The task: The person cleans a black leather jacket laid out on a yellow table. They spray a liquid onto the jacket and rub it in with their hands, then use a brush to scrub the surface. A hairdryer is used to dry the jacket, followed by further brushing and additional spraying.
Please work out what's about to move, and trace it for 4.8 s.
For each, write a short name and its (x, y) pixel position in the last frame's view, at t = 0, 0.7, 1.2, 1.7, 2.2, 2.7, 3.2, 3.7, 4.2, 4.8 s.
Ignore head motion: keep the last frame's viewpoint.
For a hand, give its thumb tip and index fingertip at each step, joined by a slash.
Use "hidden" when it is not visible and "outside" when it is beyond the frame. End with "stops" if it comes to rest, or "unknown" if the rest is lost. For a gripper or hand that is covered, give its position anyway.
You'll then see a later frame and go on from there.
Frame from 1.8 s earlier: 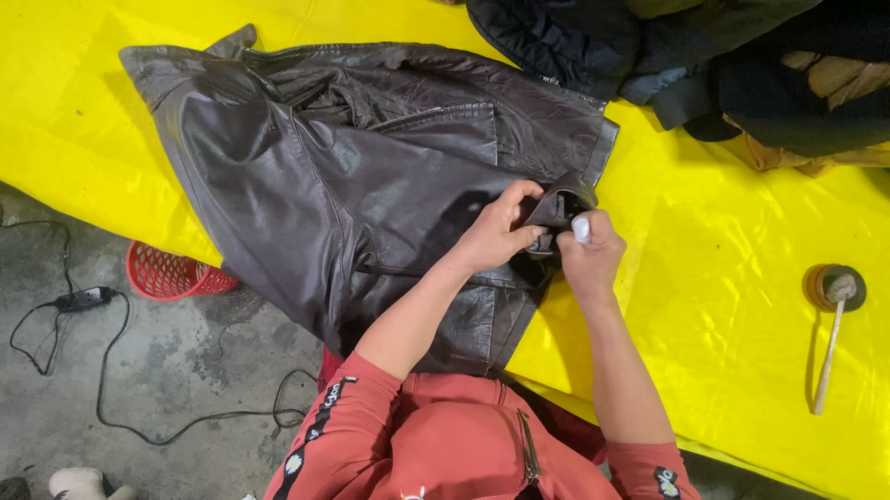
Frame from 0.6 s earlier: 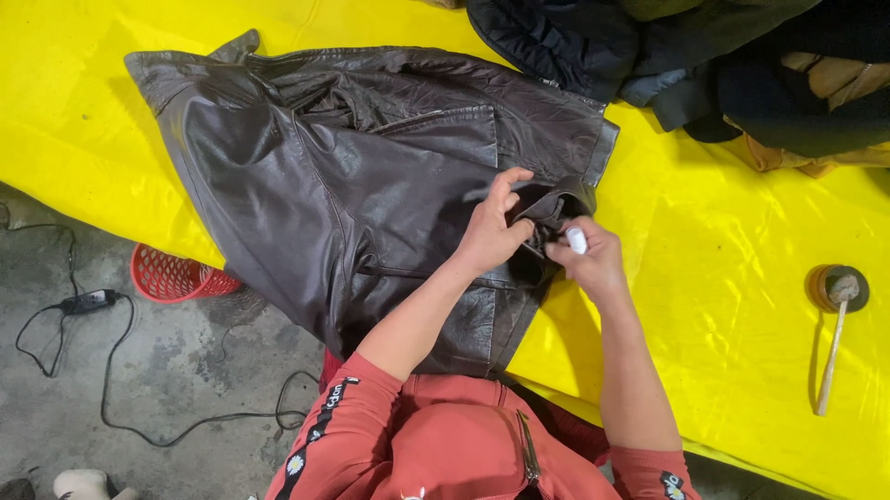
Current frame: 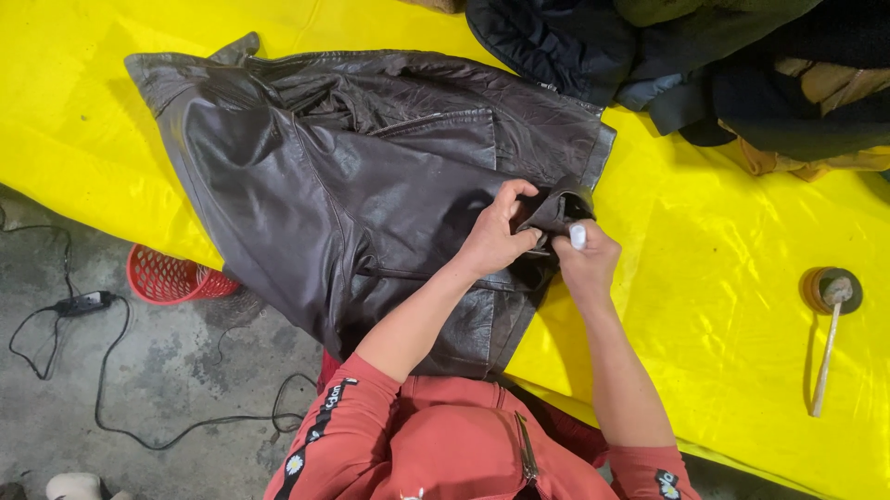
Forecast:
small spray bottle with white cap: (577, 237) (576, 237) (577, 236) (615, 232) (625, 226) (616, 232) (624, 229) (605, 232) (637, 269) (592, 236)
left hand: (534, 233)/(535, 190) (542, 238)/(539, 203) (540, 235)/(541, 204) (531, 221)/(529, 217) (504, 205)/(515, 182) (537, 254)/(547, 235) (533, 257)/(535, 226) (513, 236)/(521, 234) (524, 257)/(535, 228) (516, 267)/(521, 253)
right hand: (564, 239)/(565, 237) (543, 240)/(556, 225) (547, 233)/(557, 223) (581, 213)/(602, 203) (607, 224)/(610, 211) (598, 230)/(604, 215) (612, 221)/(619, 216) (601, 228)/(602, 219) (601, 279)/(613, 242) (580, 238)/(584, 210)

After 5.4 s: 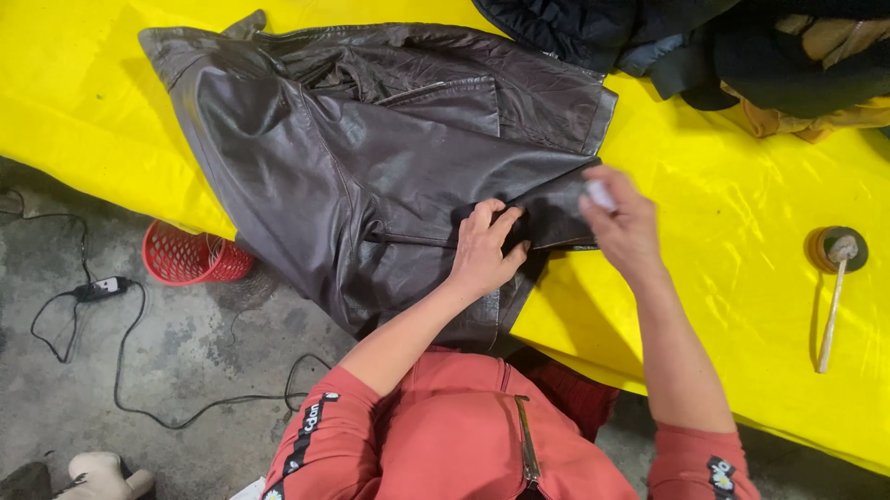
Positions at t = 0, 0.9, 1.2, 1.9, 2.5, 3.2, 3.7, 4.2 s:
small spray bottle with white cap: (601, 196) (546, 217) (622, 178) (551, 217) (609, 191) (563, 252) (754, 203) (748, 237)
left hand: (525, 245)/(521, 210) (525, 250)/(513, 221) (524, 251)/(515, 225) (524, 253)/(511, 226) (524, 250)/(514, 227) (531, 241)/(529, 217) (501, 261)/(505, 194) (342, 155)/(331, 116)
right hand: (584, 201)/(587, 175) (531, 218)/(527, 207) (609, 165)/(612, 156) (536, 211)/(533, 203) (600, 179)/(596, 178) (559, 249)/(558, 231) (720, 185)/(721, 184) (715, 230)/(723, 223)

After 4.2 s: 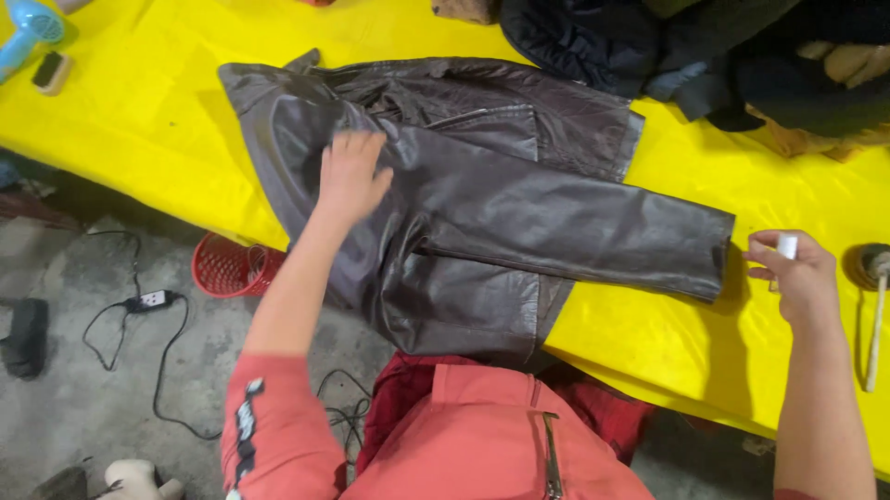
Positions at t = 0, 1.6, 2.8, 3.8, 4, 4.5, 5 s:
dark leather jacket: (438, 197) (453, 181) (471, 146) (475, 154) (470, 154) (471, 159) (478, 160)
small spray bottle with white cap: (784, 251) (874, 286) (692, 233) (603, 217) (709, 226) (493, 224) (568, 186)
left hand: (389, 172)/(381, 137) (354, 284)/(353, 256) (491, 238)/(502, 178) (508, 224)/(514, 162) (491, 229)/(495, 162) (450, 262)/(445, 185) (437, 301)/(440, 256)
right hand: (750, 245)/(757, 238) (822, 284)/(841, 281) (670, 243)/(668, 210) (576, 223)/(588, 189) (674, 222)/(697, 196) (465, 233)/(461, 203) (540, 178)/(548, 161)

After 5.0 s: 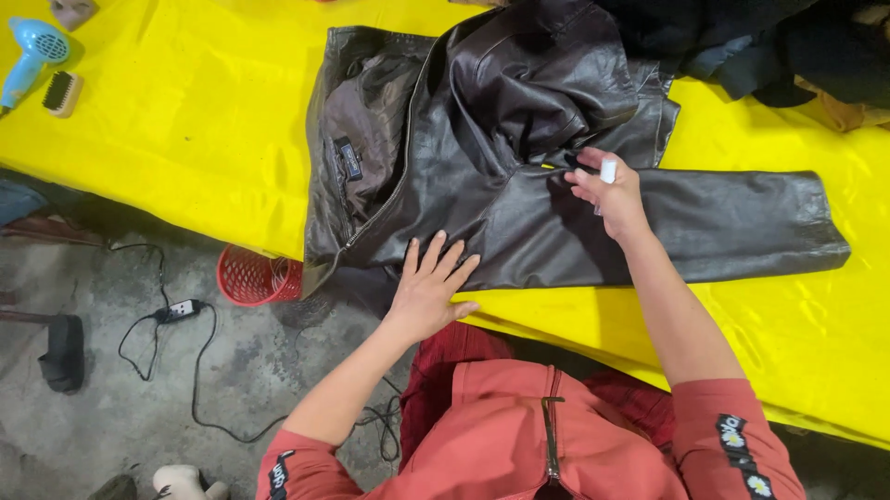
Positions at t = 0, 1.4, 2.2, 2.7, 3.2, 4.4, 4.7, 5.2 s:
small spray bottle with white cap: (606, 178) (663, 221) (546, 200) (674, 184) (718, 186) (850, 211) stops
left hand: (476, 307)/(476, 261) (424, 303)/(419, 303) (419, 282)/(424, 294) (420, 281)/(419, 293) (419, 279)/(420, 296) (452, 462)/(458, 427) (503, 292)/(503, 257) (469, 287)/(449, 245)
right hand: (576, 171)/(583, 151) (632, 217)/(646, 191) (513, 201)/(518, 176) (650, 168)/(677, 142) (680, 182)/(699, 161) (546, 271)/(539, 239) (550, 284)/(542, 264) (537, 209)/(545, 167)

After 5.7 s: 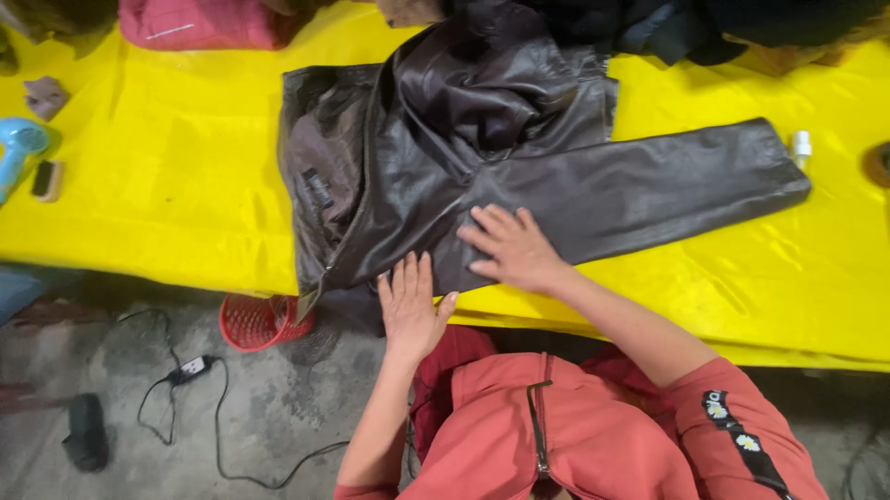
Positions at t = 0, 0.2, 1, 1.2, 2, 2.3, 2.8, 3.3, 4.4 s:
long wooden-handled brush: outside outside outside outside (530, 258) (556, 245) (481, 279) (527, 285) (593, 227)
left hand: (453, 296)/(424, 258) (452, 297)/(424, 260) (419, 301)/(395, 284) (415, 296)/(396, 284) (433, 298)/(397, 284) (432, 299)/(395, 284) (432, 302)/(387, 282) (433, 303)/(390, 286) (491, 311)/(466, 281)
right hand: (474, 267)/(467, 230) (558, 226)/(554, 201) outside outside/(888, 154) (505, 251)/(473, 240) (525, 239)/(492, 230) (462, 288)/(423, 277) (507, 290)/(466, 279) (565, 230)/(535, 213)

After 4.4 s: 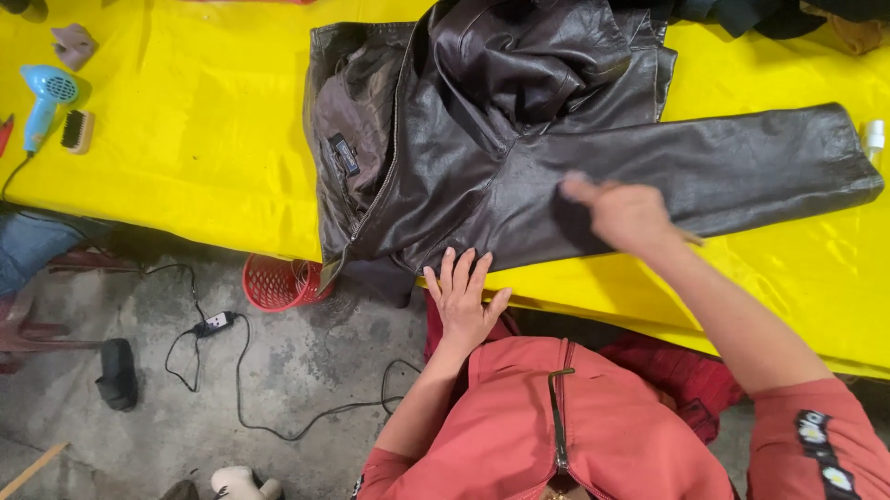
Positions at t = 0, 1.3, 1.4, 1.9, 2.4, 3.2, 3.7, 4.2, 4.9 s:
long wooden-handled brush: (629, 212) (577, 179) (599, 164) (666, 166) (684, 178) (595, 200) (600, 171) (665, 232) (696, 251)
left hand: (511, 291)/(488, 259) (510, 293)/(488, 258) (511, 294)/(488, 258) (511, 292)/(488, 258) (511, 293)/(488, 258) (511, 294)/(487, 258) (509, 293)/(488, 258) (510, 294)/(496, 262) (567, 307)/(556, 263)
right hand: (597, 214)/(567, 193) (552, 166)/(527, 151) (569, 151)/(545, 136) (630, 155)/(611, 134) (647, 168)/(623, 146) (569, 196)/(540, 185) (569, 163)/(541, 147) (630, 231)/(590, 214) (663, 242)/(620, 226)

